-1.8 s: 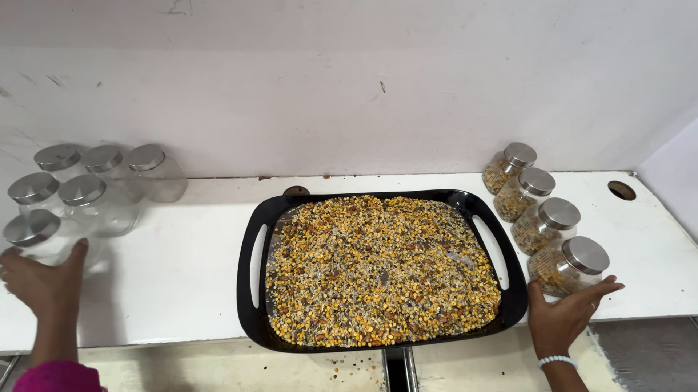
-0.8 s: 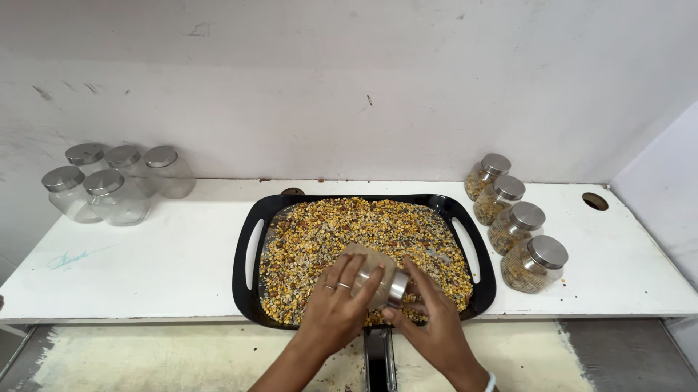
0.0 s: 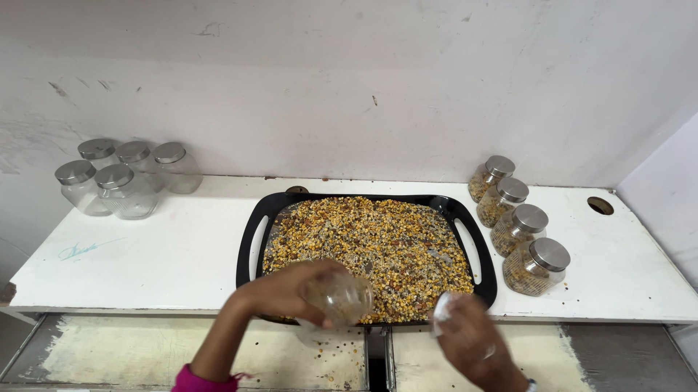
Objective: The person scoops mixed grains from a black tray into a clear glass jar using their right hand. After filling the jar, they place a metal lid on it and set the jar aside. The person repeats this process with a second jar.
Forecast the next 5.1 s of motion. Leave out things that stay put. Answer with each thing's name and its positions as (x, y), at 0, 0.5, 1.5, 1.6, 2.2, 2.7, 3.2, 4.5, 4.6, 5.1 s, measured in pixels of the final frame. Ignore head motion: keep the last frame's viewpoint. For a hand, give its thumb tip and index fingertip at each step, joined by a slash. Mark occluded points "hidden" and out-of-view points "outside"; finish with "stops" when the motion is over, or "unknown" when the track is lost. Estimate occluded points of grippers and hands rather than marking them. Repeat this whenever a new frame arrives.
clear glass jar: (338, 297) (332, 256) (329, 241) (331, 243) (347, 252) (350, 254) (358, 259) stops
round metal jar lid: (443, 310) (512, 298) (500, 290) stops
left hand: (326, 327)/(345, 272) (343, 282)/(316, 232) (348, 260)/(305, 224) (349, 261)/(307, 224) (361, 275)/(325, 231) (364, 277)/(329, 231) (369, 286)/(343, 236) stops
right hand: (423, 331)/(433, 311) (500, 305)/(531, 295) (350, 257)/(367, 220) (356, 247)/(358, 225) (384, 216)/(387, 235) (402, 214)/(399, 216) (405, 196)/(399, 209) (380, 182)/(378, 205) stops

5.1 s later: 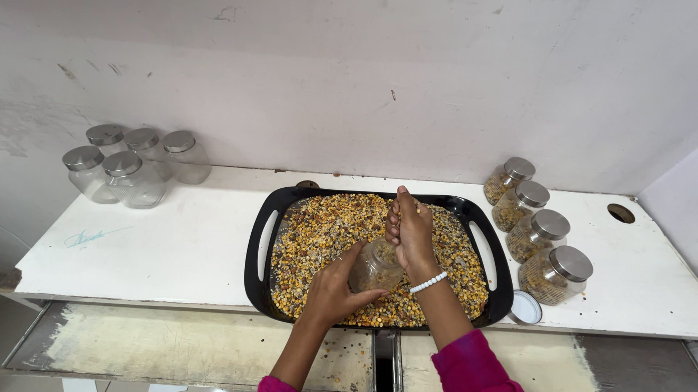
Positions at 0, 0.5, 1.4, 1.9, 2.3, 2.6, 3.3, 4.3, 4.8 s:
clear glass jar: (376, 268) (377, 268) (377, 268) (377, 268) (377, 268) (377, 268) (377, 268) (376, 267) (353, 253)
left hand: (388, 296)/(362, 240) (388, 297)/(362, 240) (388, 296)/(362, 240) (389, 296)/(362, 240) (388, 295)/(362, 239) (388, 296)/(363, 240) (388, 296)/(362, 240) (389, 296)/(362, 241) (361, 265)/(334, 230)
right hand: (401, 189)/(399, 212) (401, 189)/(399, 214) (400, 190)/(398, 215) (401, 191)/(399, 216) (401, 191)/(399, 218) (399, 192)/(397, 218) (395, 193)/(394, 217) (391, 197)/(400, 222) (397, 203)/(390, 210)

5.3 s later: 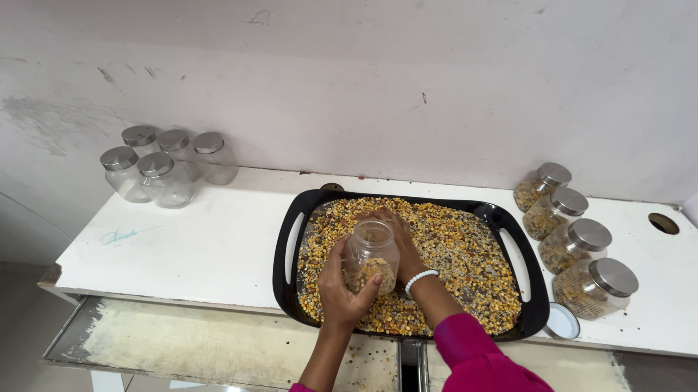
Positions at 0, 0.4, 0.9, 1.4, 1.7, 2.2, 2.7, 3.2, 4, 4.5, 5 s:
clear glass jar: (371, 257) (379, 262) (400, 275) (405, 278) stops
left hand: (380, 272)/(346, 234) (387, 278)/(354, 237) (407, 296)/(379, 247) (415, 306)/(386, 250) (416, 306)/(387, 251) stops
right hand: (361, 246)/(362, 218) (380, 252)/(380, 239) (442, 221)/(437, 240) (462, 221)/(448, 233) (465, 209)/(458, 229) (433, 198)/(432, 227) (434, 201)/(434, 231) (436, 203)/(434, 234) (447, 204)/(442, 234) stops

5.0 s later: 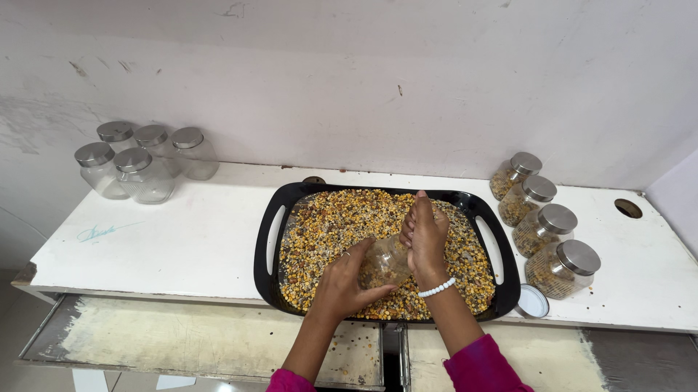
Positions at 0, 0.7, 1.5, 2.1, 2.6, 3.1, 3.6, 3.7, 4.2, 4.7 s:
clear glass jar: (385, 265) (385, 265) (385, 265) (386, 264) (386, 265) (352, 242) (358, 243) (360, 245) (370, 251) (376, 256)
left hand: (396, 289)/(371, 237) (396, 288)/(371, 238) (396, 290)/(372, 238) (397, 291)/(371, 238) (397, 291)/(372, 238) (359, 253)/(331, 221) (369, 258)/(338, 223) (371, 261)/(341, 224) (381, 271)/(348, 227) (387, 278)/(356, 232)
right hand: (421, 192)/(418, 221) (420, 193)/(417, 221) (417, 194)/(415, 220) (427, 196)/(419, 223) (430, 195)/(422, 223) (396, 224)/(398, 224) (389, 247)/(394, 238) (392, 252)/(395, 238) (423, 217)/(416, 226) (433, 210)/(417, 223)

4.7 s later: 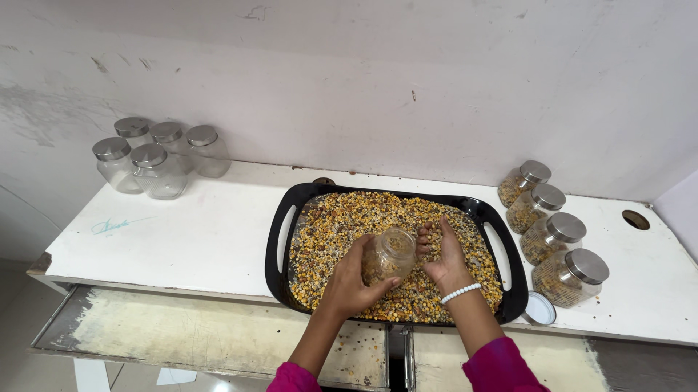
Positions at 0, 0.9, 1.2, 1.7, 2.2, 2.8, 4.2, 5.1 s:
right hand: (445, 216)/(428, 228) (423, 181)/(417, 209) (421, 183)/(416, 209) (423, 185)/(417, 212) (422, 186)/(417, 213) (419, 188)/(416, 214) (418, 191)/(416, 217) (413, 195)/(409, 218)

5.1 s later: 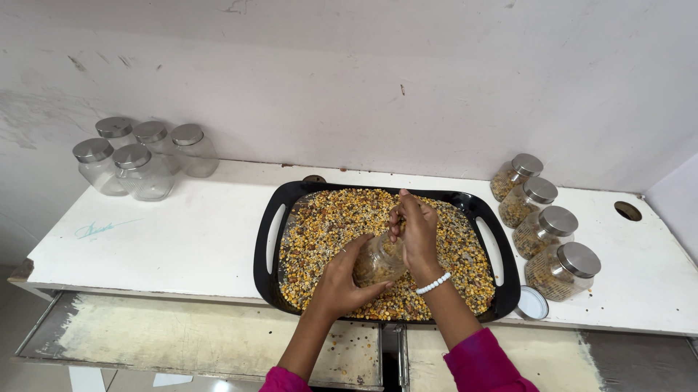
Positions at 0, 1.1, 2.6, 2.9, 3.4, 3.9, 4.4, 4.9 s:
clear glass jar: (381, 260) (355, 241) (378, 259) stops
left hand: (392, 287)/(368, 235) (360, 252)/(337, 224) (388, 283)/(361, 234) stops
right hand: (403, 192)/(400, 216) (388, 247)/(404, 223) (445, 204)/(438, 225) (441, 183)/(433, 210) (404, 181)/(401, 211) stops

